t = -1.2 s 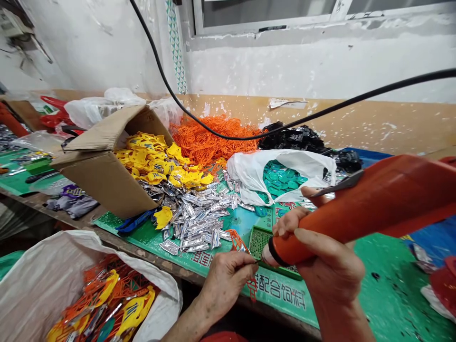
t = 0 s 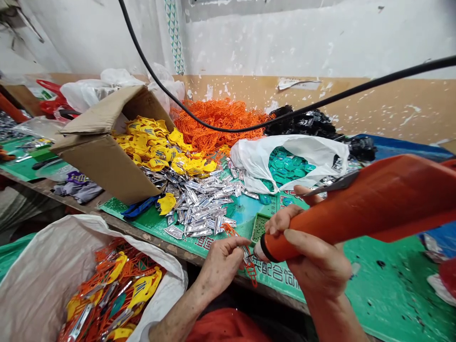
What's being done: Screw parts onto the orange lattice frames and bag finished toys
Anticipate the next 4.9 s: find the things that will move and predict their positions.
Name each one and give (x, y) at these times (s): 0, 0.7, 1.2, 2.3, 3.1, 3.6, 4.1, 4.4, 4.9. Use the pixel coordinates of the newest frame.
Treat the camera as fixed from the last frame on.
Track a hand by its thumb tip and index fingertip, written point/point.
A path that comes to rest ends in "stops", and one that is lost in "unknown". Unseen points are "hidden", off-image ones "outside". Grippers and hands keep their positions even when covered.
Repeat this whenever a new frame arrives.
orange electric screwdriver: (353, 211) (343, 207) (338, 204) hidden hidden hidden hidden (440, 177) (440, 177)
orange lattice toy frame with teal and chrome parts: (244, 256) (246, 257) (245, 257) (237, 247) (177, 259) (179, 257) (214, 236) (224, 252) (237, 273)
yellow plastic toy hood: (166, 203) (166, 203) (166, 203) (166, 203) (164, 206) (196, 218) (234, 249) (241, 267) (231, 247)
left hand: (239, 253)/(253, 246) (240, 252)/(252, 245) (243, 253)/(254, 248) (243, 253)/(243, 245) (164, 240)/(173, 232) (174, 235)/(180, 226) (227, 281)/(219, 215) (226, 254)/(236, 247) (241, 268)/(240, 266)
right hand: (287, 227)/(301, 187) (277, 228)/(288, 188) (266, 231)/(271, 202) unknown

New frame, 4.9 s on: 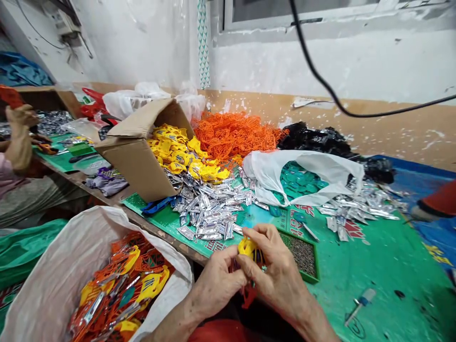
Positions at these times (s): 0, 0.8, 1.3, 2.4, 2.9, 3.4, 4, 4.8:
orange lattice toy frame with teal and chrome parts: (247, 277) (253, 264) (253, 257) (254, 262) (254, 263) (249, 260) (255, 278) (245, 306)
yellow plastic toy hood: (247, 249) (281, 258) (288, 266) (285, 267) (284, 268) (283, 269) (278, 286) (266, 267)
left hand: (251, 273)/(250, 271) (247, 279)/(261, 241) (244, 287)/(282, 263) (249, 289)/(285, 272) (248, 291)/(285, 275) (262, 287)/(279, 279) (264, 296)/(283, 291) (252, 258)/(261, 272)
right hand: (243, 253)/(240, 232) (278, 277)/(286, 234) (288, 297)/(295, 245) (283, 296)/(288, 250) (278, 296)/(284, 250) (270, 298)/(284, 252) (269, 307)/(274, 261) (266, 273)/(261, 262)

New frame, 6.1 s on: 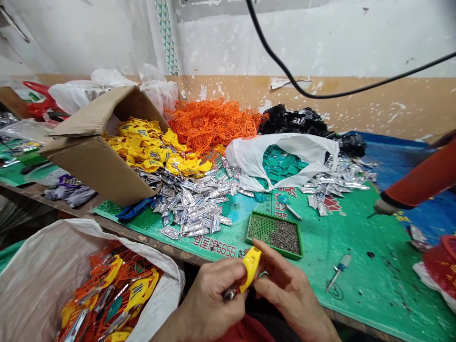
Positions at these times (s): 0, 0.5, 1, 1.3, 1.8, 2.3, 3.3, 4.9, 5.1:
orange electric screwdriver: (424, 181) (424, 181) (424, 181) (424, 181) (424, 181) (424, 181) (424, 181) (424, 181) (404, 127)
orange lattice toy frame with teal and chrome parts: (232, 288) (222, 278) (222, 275) (223, 275) (240, 269) (231, 306) (234, 308) (233, 302) (235, 298)
yellow plastic toy hood: (249, 268) (272, 278) (267, 280) (264, 278) (258, 270) (242, 260) (245, 267) (244, 262) (245, 259)
left hand: (239, 287)/(253, 293) (244, 297)/(270, 276) (250, 299)/(275, 274) (245, 298)/(272, 276) (248, 295)/(272, 274) (237, 256)/(244, 263) (244, 267)/(250, 272) (247, 263)/(251, 268) (249, 261)/(252, 266)
right hand: (251, 280)/(249, 242) (279, 319)/(276, 248) (265, 322)/(262, 254) (262, 322)/(260, 252) (254, 292)/(258, 245) (246, 266)/(241, 251) (247, 274)/(242, 253) (383, 153)/outside (373, 143)/(441, 118)

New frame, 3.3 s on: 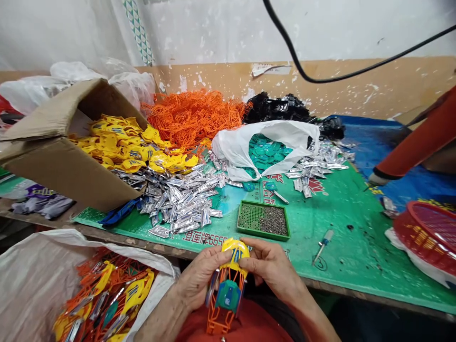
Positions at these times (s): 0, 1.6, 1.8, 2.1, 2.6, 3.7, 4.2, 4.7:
orange electric screwdriver: (420, 143) (420, 143) (371, 105) (331, 105) (297, 139) (290, 169) stops
orange lattice toy frame with teal and chrome parts: (227, 294) (225, 289) (226, 285) (227, 282) (226, 281) (231, 279) stops
yellow plastic toy hood: (235, 255) (234, 250) (234, 247) (234, 245) (233, 245) (237, 244) stops
left hand: (234, 255)/(241, 259) (237, 251)/(242, 255) (238, 248)/(242, 252) (237, 244)/(242, 250) (236, 245)/(241, 251) (241, 243)/(243, 251) stops
right hand: (237, 261)/(233, 242) (355, 132)/(441, 98) (346, 124)/(402, 94) (317, 121)/(339, 102) (270, 164)/(284, 142) (260, 186)/(272, 170) (259, 187)/(272, 168) (260, 189)/(271, 173)

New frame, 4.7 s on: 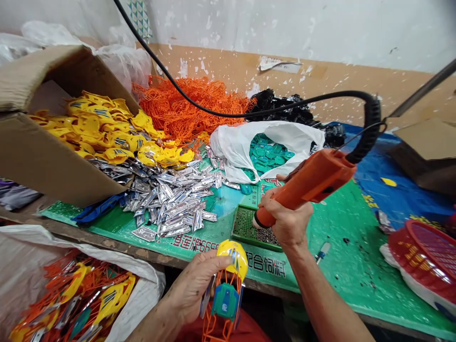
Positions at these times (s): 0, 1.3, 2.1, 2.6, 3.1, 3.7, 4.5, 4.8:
orange electric screwdriver: (306, 184) (342, 217) (342, 227) (341, 231) (351, 239) (344, 191) (315, 191) (315, 192)
orange lattice toy frame with teal and chrome parts: (224, 300) (227, 301) (227, 303) (225, 309) (223, 310) (222, 313) (222, 306) (223, 305)
yellow plastic toy hood: (232, 258) (232, 258) (232, 259) (231, 263) (228, 264) (233, 269) (230, 261) (232, 260)
right hand: (263, 197)/(277, 180) (271, 224)/(294, 180) (265, 236)/(287, 188) (261, 240)/(280, 200) (261, 244)/(280, 201) (283, 201)/(295, 194) (268, 202)/(277, 200) (267, 202)/(278, 190)

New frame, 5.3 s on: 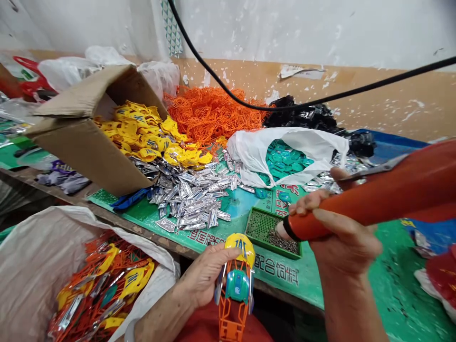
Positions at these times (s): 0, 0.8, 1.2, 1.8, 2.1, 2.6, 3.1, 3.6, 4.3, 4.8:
orange electric screwdriver: (378, 199) (356, 231) (356, 234) (365, 243) (366, 252) (388, 200) (341, 199) (336, 199) (340, 198) (382, 229)
orange lattice toy frame with teal and chrome parts: (236, 290) (236, 288) (236, 289) (239, 294) (237, 296) (235, 293) (234, 290) (234, 294) (241, 303) (243, 300)
yellow plastic toy hood: (240, 250) (238, 249) (239, 249) (240, 253) (238, 255) (238, 252) (239, 251) (240, 255) (246, 262) (250, 261)
left hand: (244, 250)/(247, 254) (242, 248)/(245, 250) (245, 251)/(243, 252) (248, 256)/(246, 259) (248, 256)/(246, 259) (247, 254)/(246, 260) (247, 252)/(247, 261) (249, 257)/(249, 264) (243, 258)/(249, 267) (247, 260)/(247, 264)
right hand: (313, 209)/(332, 179) (291, 242)/(310, 194) (291, 245)/(308, 199) (285, 250)/(300, 208) (272, 257)/(290, 215) (310, 212)/(330, 182) (291, 207)/(301, 195) (285, 208)/(310, 192) (292, 204)/(302, 197) (306, 237)/(332, 192)

